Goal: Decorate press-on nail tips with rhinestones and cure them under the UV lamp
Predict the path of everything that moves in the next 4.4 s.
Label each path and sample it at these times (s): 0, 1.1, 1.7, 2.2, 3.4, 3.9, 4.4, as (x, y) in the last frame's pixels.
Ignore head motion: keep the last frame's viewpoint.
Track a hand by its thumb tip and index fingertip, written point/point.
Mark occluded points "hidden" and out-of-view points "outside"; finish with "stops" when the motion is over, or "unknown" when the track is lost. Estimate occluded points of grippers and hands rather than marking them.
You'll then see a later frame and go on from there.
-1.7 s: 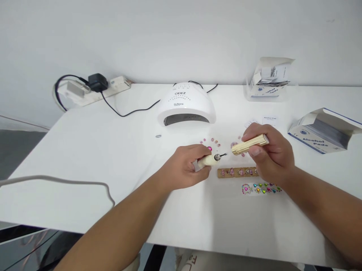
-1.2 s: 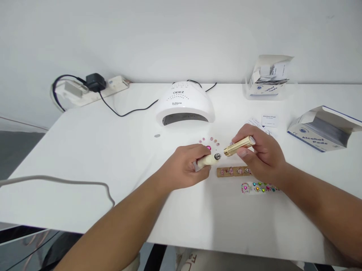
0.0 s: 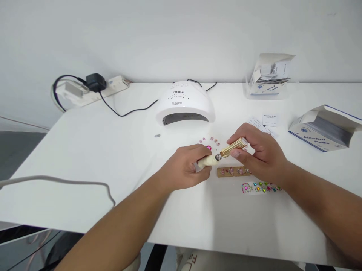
gold polish cap with brush: (234, 148) (246, 139) (249, 151) (243, 152) (243, 146) (256, 133) (261, 132)
right hand: (228, 152)/(228, 150) (242, 139)/(240, 140) (243, 150)/(254, 155) (237, 151)/(253, 154) (237, 144)/(248, 149) (253, 129)/(256, 137) (262, 129)/(254, 133)

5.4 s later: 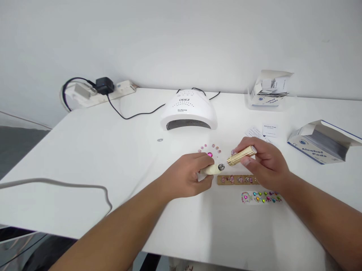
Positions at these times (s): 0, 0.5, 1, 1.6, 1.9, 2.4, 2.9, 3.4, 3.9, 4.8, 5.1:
gold polish cap with brush: (242, 155) (230, 161) (242, 154) (249, 148) (257, 146) (258, 158) (252, 159) (256, 154) (253, 158) (255, 154) (265, 146)
left hand: (206, 175)/(209, 176) (207, 174)/(208, 176) (207, 174)/(209, 175) (207, 173)/(209, 174) (207, 172)/(209, 172) (207, 170)/(211, 169) stops
right hand: (238, 159)/(235, 156) (229, 164)/(229, 165) (239, 156)/(236, 155) (248, 147)/(244, 149) (254, 144)/(253, 151) (253, 157)/(261, 161) (246, 158)/(256, 162) (249, 153)/(259, 159) (247, 156)/(256, 162) (249, 152)/(259, 158) (260, 143)/(263, 150)

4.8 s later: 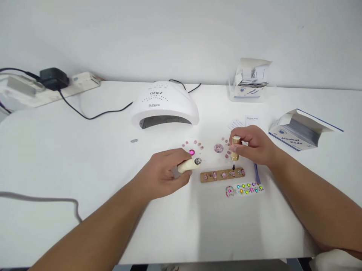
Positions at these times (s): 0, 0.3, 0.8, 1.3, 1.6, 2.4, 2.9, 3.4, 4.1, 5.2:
cream gel polish bottle: (188, 165) (190, 166) (191, 170) (194, 173) (194, 174) (197, 184) (195, 188) (192, 173) (191, 171) (191, 170)
gold polish cap with brush: (235, 148) (243, 140) (232, 149) (224, 154) (211, 163) (229, 170) (269, 168) (265, 155) (256, 152) (259, 155)
left hand: (186, 169)/(190, 168) (188, 170)/(192, 168) (189, 175)/(193, 174) (189, 177)/(194, 175) (190, 179)/(194, 178) (191, 190)/(195, 189) (191, 194)/(195, 192) (189, 177)/(194, 173) (187, 174)/(194, 170) (187, 173)/(193, 169)
right hand: (229, 147)/(239, 152) (238, 137)/(241, 144) (231, 152)/(225, 151) (219, 159)/(218, 158) (208, 167)/(211, 166) (222, 173)/(224, 172) (277, 170)/(261, 165) (261, 152)/(262, 158) (252, 149)/(257, 155) (255, 153)/(261, 159)

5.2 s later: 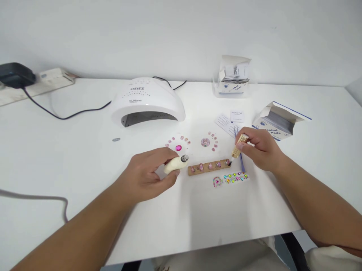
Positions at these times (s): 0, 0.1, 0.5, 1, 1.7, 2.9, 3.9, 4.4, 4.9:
cream gel polish bottle: (175, 164) (175, 164) (175, 164) (176, 165) (176, 165) (187, 180) (192, 182) (201, 152) (207, 121)
gold polish cap with brush: (240, 145) (238, 146) (240, 140) (239, 144) (240, 141) (236, 168) (213, 176) (213, 145) (212, 108)
left hand: (172, 167)/(177, 163) (172, 167)/(177, 164) (172, 168)/(177, 163) (171, 168)/(177, 163) (172, 169)/(177, 164) (182, 184)/(189, 181) (190, 185)/(196, 181) (201, 161)/(201, 157) (207, 125)/(209, 123)
right hand: (236, 143)/(242, 149) (234, 143)/(241, 150) (238, 138)/(242, 145) (236, 141)/(241, 147) (237, 139)/(242, 146) (237, 174)/(231, 165) (208, 182)/(208, 177) (208, 147)/(210, 149) (209, 109)/(211, 113)

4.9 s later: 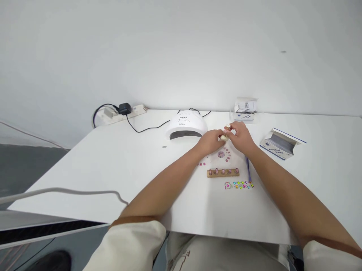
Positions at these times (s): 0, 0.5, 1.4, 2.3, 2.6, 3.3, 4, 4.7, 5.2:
wooden holder strip with nail tips: (223, 173) (223, 173) (223, 173) (225, 172) (225, 173) (182, 150) (184, 137) stops
left hand: (223, 142)/(225, 140) (224, 140)/(224, 139) (200, 161)/(206, 152) (213, 179)/(211, 172) (212, 178)/(211, 175) (173, 161)/(170, 160) (188, 141)/(181, 142) (183, 143)/(184, 142) (191, 120)/(190, 113)
right hand: (225, 131)/(226, 134) (224, 131)/(226, 133) (246, 132)/(248, 119) (284, 160)/(278, 146) (280, 154)/(278, 144) (275, 159)/(273, 148) (273, 161)/(271, 151) (274, 161)/(268, 153) (271, 160)/(265, 156)

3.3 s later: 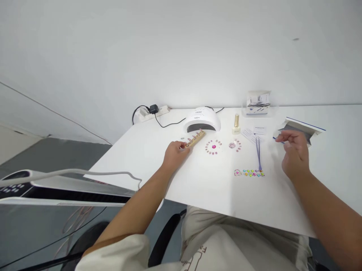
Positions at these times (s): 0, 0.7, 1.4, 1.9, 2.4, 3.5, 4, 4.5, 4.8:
wooden holder strip with nail tips: (196, 140) (198, 129) stops
left hand: (188, 148)/(186, 148) (201, 133)/(196, 134) (197, 134)/(198, 134) (204, 113)/(203, 108) (204, 106)/(203, 104) unknown
right hand: (284, 145)/(282, 134) (281, 146)/(278, 136) (282, 146)/(276, 138) (279, 145)/(272, 141) (277, 144)/(270, 142) (274, 145)/(269, 145) unknown

